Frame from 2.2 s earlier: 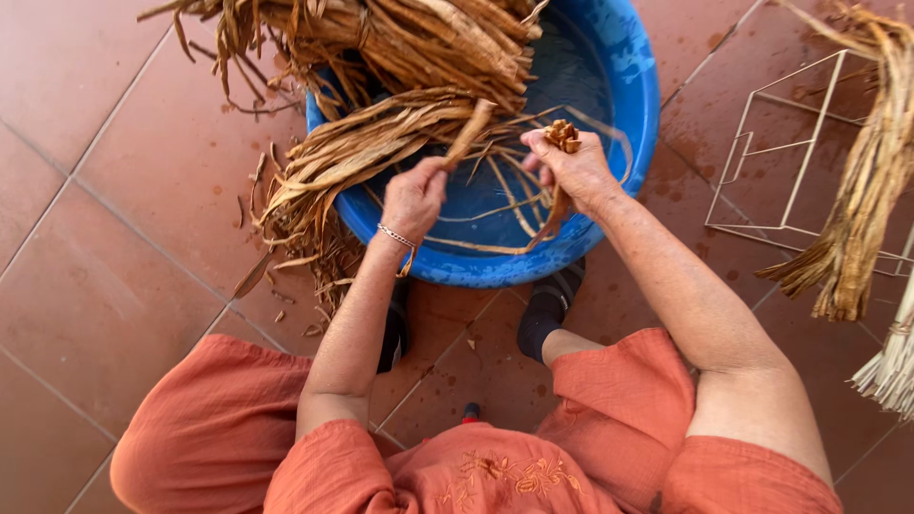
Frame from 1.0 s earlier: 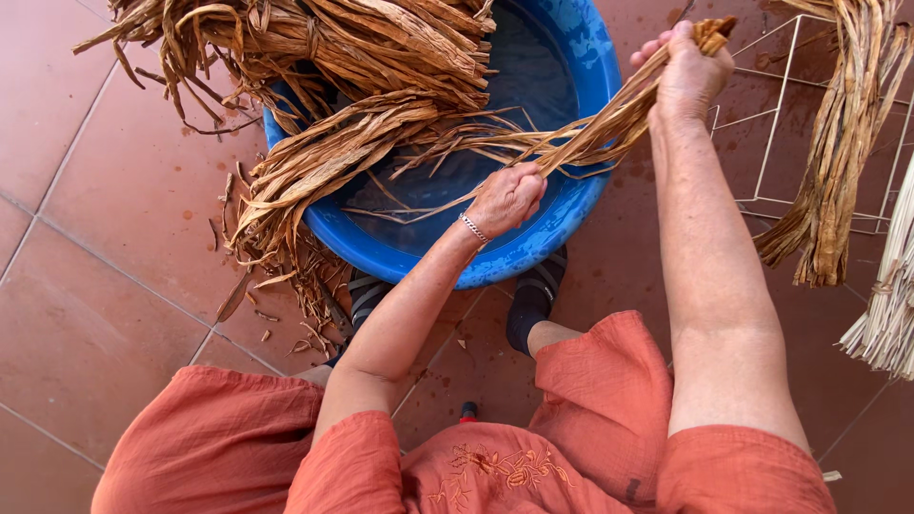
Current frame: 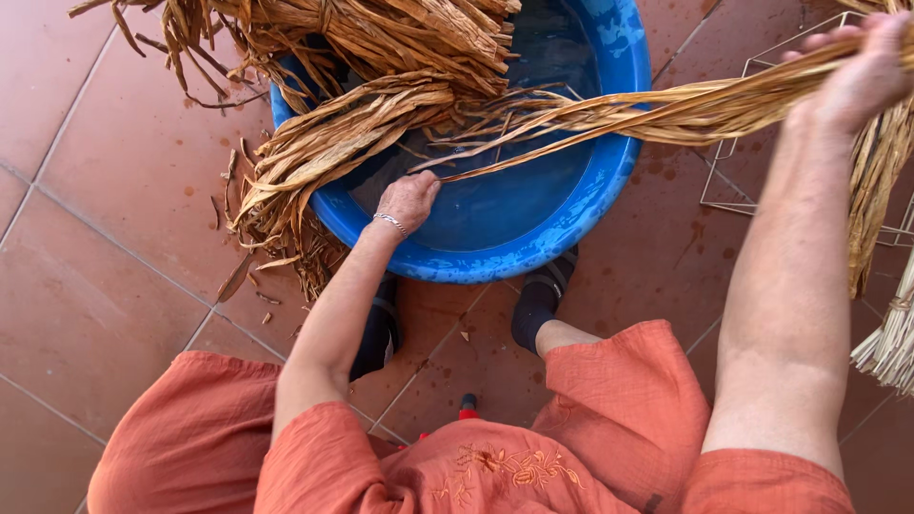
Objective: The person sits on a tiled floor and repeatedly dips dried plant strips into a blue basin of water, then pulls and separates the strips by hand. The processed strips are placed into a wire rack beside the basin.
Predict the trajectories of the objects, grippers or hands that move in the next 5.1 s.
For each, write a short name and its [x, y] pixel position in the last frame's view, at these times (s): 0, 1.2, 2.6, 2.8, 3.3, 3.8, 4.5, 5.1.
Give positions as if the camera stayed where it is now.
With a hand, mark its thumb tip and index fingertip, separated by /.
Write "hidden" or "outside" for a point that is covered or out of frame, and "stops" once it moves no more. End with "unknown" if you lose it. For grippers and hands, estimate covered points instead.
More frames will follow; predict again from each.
bunch of dried brown plant strips: [685, 111] [576, 162] [497, 147] [490, 170] [497, 185] [451, 201] [431, 161] [370, 133]
left hand: [440, 187]/[435, 187] [451, 236]/[445, 216] [440, 202]/[420, 182] [448, 217]/[424, 200] [452, 220]/[438, 220] [434, 216]/[410, 214] [360, 193]/[337, 185] [278, 166]/[253, 170]
right hand: [905, 20]/[868, 20] [513, 178]/[504, 153] [605, 12]/[596, 47] [566, 89]/[570, 106] [526, 162]/[567, 126] [479, 185]/[481, 185] [525, 138]/[527, 136] [470, 130]/[476, 126]

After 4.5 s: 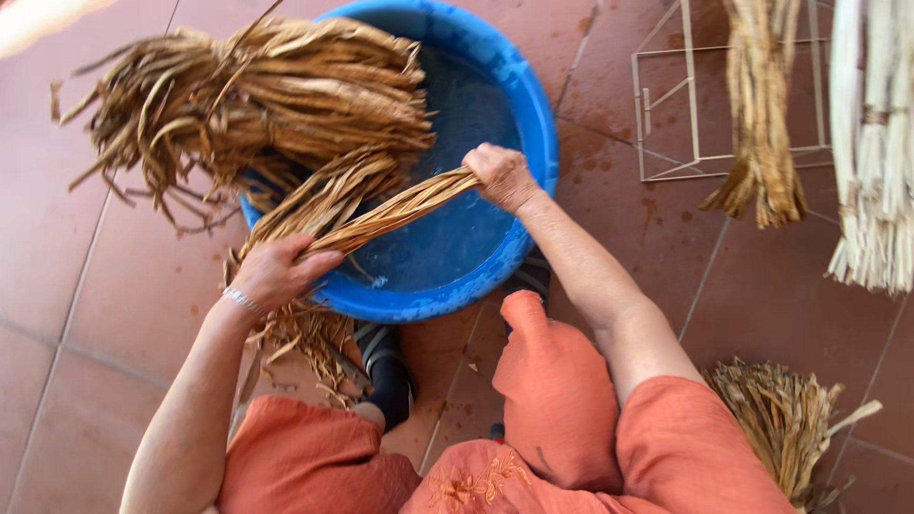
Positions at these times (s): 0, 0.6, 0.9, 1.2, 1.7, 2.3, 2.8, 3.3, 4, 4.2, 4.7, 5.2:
bunch of dried brown plant strips: [393, 214] [334, 207] [326, 192] [377, 229] [738, 74] [732, 127] [749, 131] hidden hidden hidden hidden hidden
bunch of dried brown plant strips: hidden hidden hidden hidden hidden hidden hidden hidden [424, 236] [424, 242] [431, 214] [432, 180]
left hand: [335, 257]/[316, 258] [260, 255]/[240, 265] [252, 258]/[245, 253] [302, 240]/[289, 233] [598, 87]/[615, 67] [394, 252]/[392, 249] [347, 268]/[343, 264] [337, 203]/[326, 195] [410, 245]/[403, 243] [395, 232]/[390, 231] [431, 225]/[422, 212] [433, 195]/[432, 201]
right hand: [469, 171]/[470, 169] [421, 180]/[425, 175] [420, 173]/[428, 156] [462, 232]/[453, 207] [728, 125]/[750, 108] [741, 195]/[768, 169] [764, 164]/[776, 149] [477, 182]/[474, 169] [441, 207]/[441, 219] [446, 218]/[447, 226] [439, 194]/[446, 203] [430, 180]/[425, 177]

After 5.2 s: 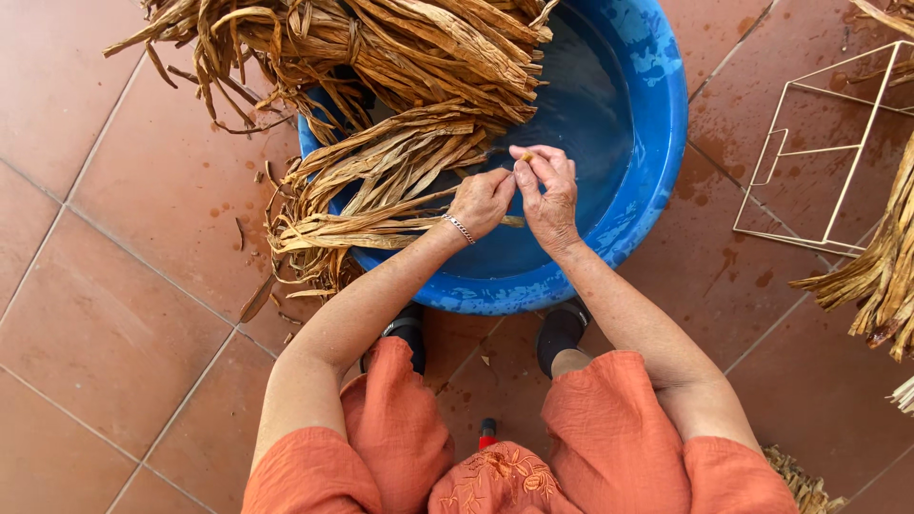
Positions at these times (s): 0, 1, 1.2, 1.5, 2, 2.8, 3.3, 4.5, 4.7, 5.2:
bunch of dried brown plant strips: [520, 161] [606, 201] [628, 215] [597, 246] [567, 261] [560, 193] [585, 170] [560, 226] [591, 209] [547, 203]
left hand: [513, 177]/[508, 181] [503, 252]/[497, 252] [470, 268]/[465, 267] [451, 276]/[445, 264] [497, 218]/[497, 214] [553, 181]/[544, 191] [552, 194]/[543, 204] [453, 262]/[443, 261] [458, 202]/[451, 197] [509, 189]/[509, 192]
right hand: [522, 165]/[515, 158] [798, 100]/[770, 94] [869, 120]/[849, 115] [724, 108]/[712, 112] [556, 180]/[553, 183] [594, 136]/[576, 139] [696, 72]/[675, 74] [593, 134]/[585, 138] [514, 206]/[510, 199] [563, 140]/[543, 136]

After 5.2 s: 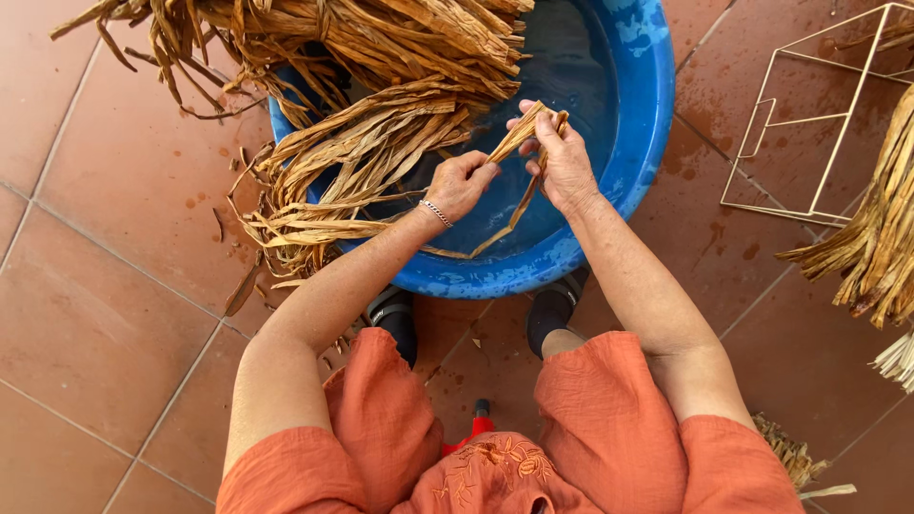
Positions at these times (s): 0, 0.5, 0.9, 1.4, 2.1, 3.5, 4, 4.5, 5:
bunch of dried brown plant strips: [531, 178] [522, 180] [571, 117] [608, 138] [614, 138] [524, 203] [522, 191] [583, 148] [638, 148]
left hand: [493, 166]/[493, 169] [539, 122]/[529, 134] [545, 133]/[538, 146] [505, 209]/[499, 213] [448, 234]/[451, 228] [443, 142]/[430, 105] [524, 151]/[519, 162] [507, 196]/[507, 205] [457, 242]/[455, 243]
right hand: [545, 113]/[525, 109] [551, 103]/[526, 103] [630, 48]/[608, 51] [793, 40]/[770, 32] [818, 39]/[792, 42] [522, 127]/[526, 130] [544, 111]/[530, 116] [711, 52]/[693, 53] [868, 79]/[852, 67]

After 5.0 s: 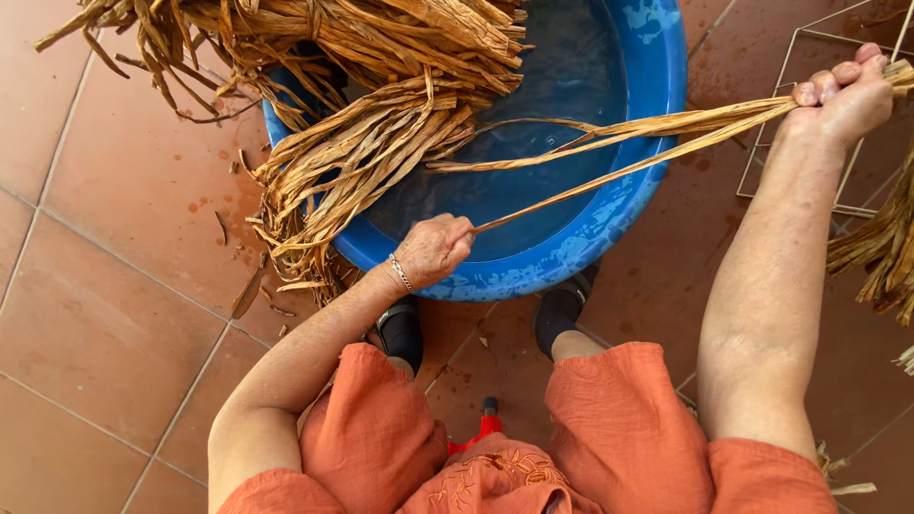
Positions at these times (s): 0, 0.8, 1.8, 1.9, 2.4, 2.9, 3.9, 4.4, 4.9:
bunch of dried brown plant strips: [650, 136] [570, 179] [552, 193] [562, 174] [610, 150] [579, 154] [545, 197] [526, 210] [580, 158]
left hand: [461, 238]/[460, 239] [442, 120]/[426, 109] [515, 165]/[510, 170] [511, 175]/[508, 179] [479, 228]/[476, 230] [424, 234]/[424, 223] [483, 184]/[482, 183] [515, 156]/[512, 163] [498, 208]/[495, 217]
right hand: [902, 53]/[884, 40] [492, 198]/[494, 186] [567, 99]/[557, 107] [597, 83]/[586, 91] [769, 39]/[747, 45] [688, 45]/[678, 58] [531, 129]/[522, 122] [523, 135]/[508, 138] [667, 54]/[645, 63]

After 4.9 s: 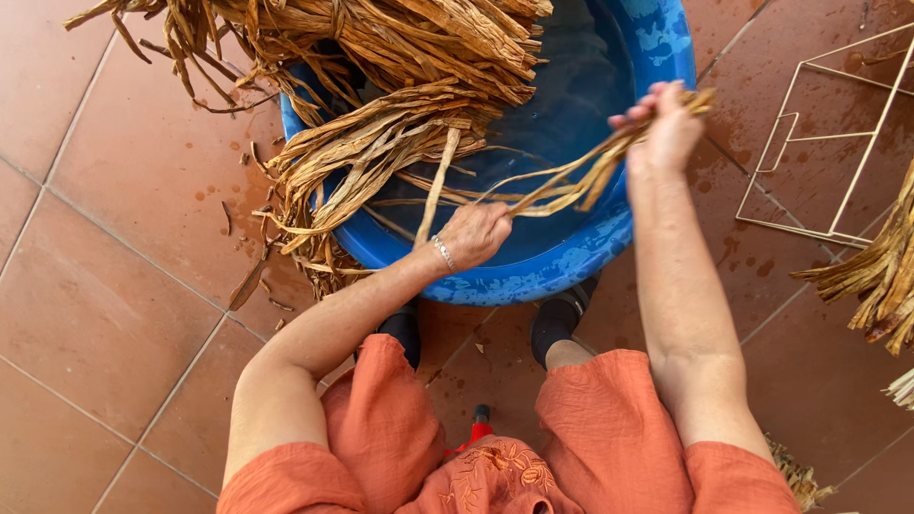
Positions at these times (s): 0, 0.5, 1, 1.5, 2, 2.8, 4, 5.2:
bunch of dried brown plant strips: [586, 174] [632, 157] [533, 178] [520, 195] [530, 217] [578, 164] [575, 177] [581, 179]
left hand: [503, 218]/[499, 226] [463, 246]/[458, 244] [446, 220]/[439, 220] [454, 178]/[448, 183] [511, 169]/[519, 180] [522, 195]/[522, 213] [439, 174]/[442, 161] [509, 213]/[509, 219]
right hand: [674, 82]/[653, 89] [825, 78]/[799, 75] [556, 130]/[554, 126] [515, 159]/[510, 160] [528, 154]/[516, 148] [653, 73]/[636, 80] [526, 192]/[510, 182] [670, 93]/[655, 99]

